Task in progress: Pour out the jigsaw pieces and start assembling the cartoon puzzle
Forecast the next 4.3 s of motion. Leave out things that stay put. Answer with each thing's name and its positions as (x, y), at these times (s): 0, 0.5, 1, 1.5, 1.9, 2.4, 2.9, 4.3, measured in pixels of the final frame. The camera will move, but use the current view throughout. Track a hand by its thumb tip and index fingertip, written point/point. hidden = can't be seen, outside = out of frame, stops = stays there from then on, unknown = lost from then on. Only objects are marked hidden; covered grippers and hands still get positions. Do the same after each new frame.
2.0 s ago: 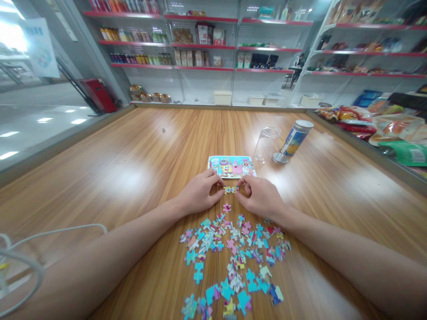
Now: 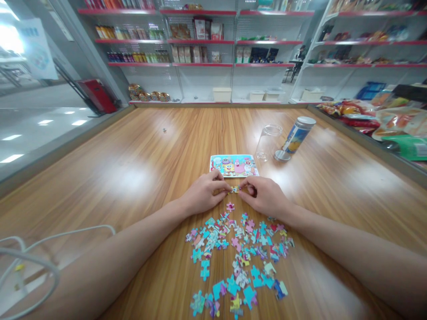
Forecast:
yellow and magenta puzzle piece: (246, 261) (246, 261) (246, 261) (246, 261) (246, 261) (246, 261) hidden (234, 191)
right hand: (241, 192)/(243, 191) (241, 193)/(242, 197) (242, 194)/(246, 198) (241, 194)/(244, 198) (242, 194)/(242, 196) (241, 192)/(242, 196) (247, 271)/(240, 254) (238, 194)/(235, 190)

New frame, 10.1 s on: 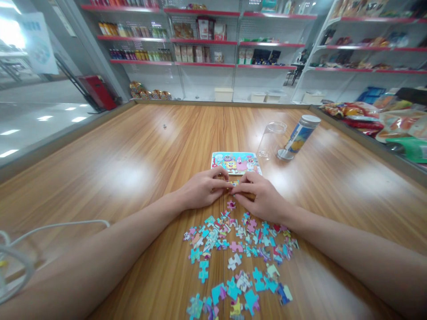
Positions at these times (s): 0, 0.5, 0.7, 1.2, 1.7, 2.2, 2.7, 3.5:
yellow and turquoise puzzle piece: (236, 308) (236, 308) (236, 308) (236, 308) (234, 235) (233, 187) (233, 185) (233, 184)
left hand: (225, 190)/(234, 188) (225, 190)/(234, 190) (224, 189)/(234, 190) (224, 189)/(234, 190) (224, 188)/(235, 189) (225, 192)/(236, 185) (231, 186)/(226, 192) (231, 188)/(232, 183)
right hand: (238, 194)/(232, 193) (240, 193)/(232, 194) (241, 192)/(231, 193) (239, 242)/(235, 242) outside/(234, 309) (236, 198)/(236, 196) (238, 192)/(233, 182) (237, 191)/(235, 182)

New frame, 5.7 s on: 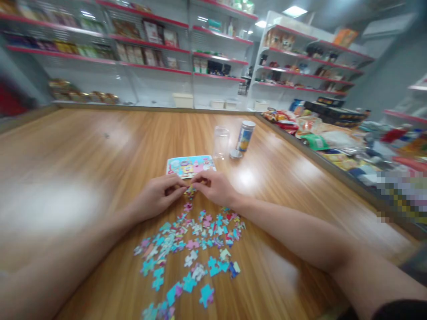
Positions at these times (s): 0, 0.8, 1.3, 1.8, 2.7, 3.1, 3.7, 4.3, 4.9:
right hand: (192, 185)/(190, 185) (198, 189)/(197, 190) (200, 188)/(198, 190) (193, 188)/(193, 189) (190, 188)/(190, 191) (191, 188)/(187, 183) (198, 186)/(195, 185) (198, 187)/(193, 188) (198, 188)/(194, 189)

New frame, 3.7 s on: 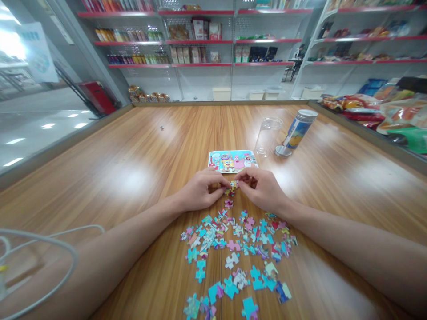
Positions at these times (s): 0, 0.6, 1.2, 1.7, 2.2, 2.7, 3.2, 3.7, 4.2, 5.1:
right hand: (240, 183)/(236, 181) (240, 184)/(235, 184) (240, 185)/(235, 185) (240, 187)/(235, 187) (238, 189)/(230, 188) (237, 189)/(231, 189) (237, 190)/(231, 190) (237, 190)/(233, 190) (238, 189)/(233, 179) (238, 186)/(234, 184)

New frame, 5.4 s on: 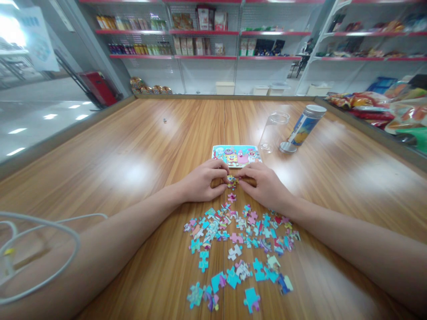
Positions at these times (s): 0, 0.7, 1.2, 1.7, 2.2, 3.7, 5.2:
yellow and magenta puzzle piece: (232, 188) (232, 188) (232, 188) (232, 188) (232, 188) (232, 187) (240, 196)
right hand: (241, 180)/(235, 179) (242, 181)/(234, 177) (242, 181)/(232, 182) (243, 181)/(234, 183) (242, 185)/(233, 185) (241, 181)/(239, 176) (244, 200)/(248, 195)

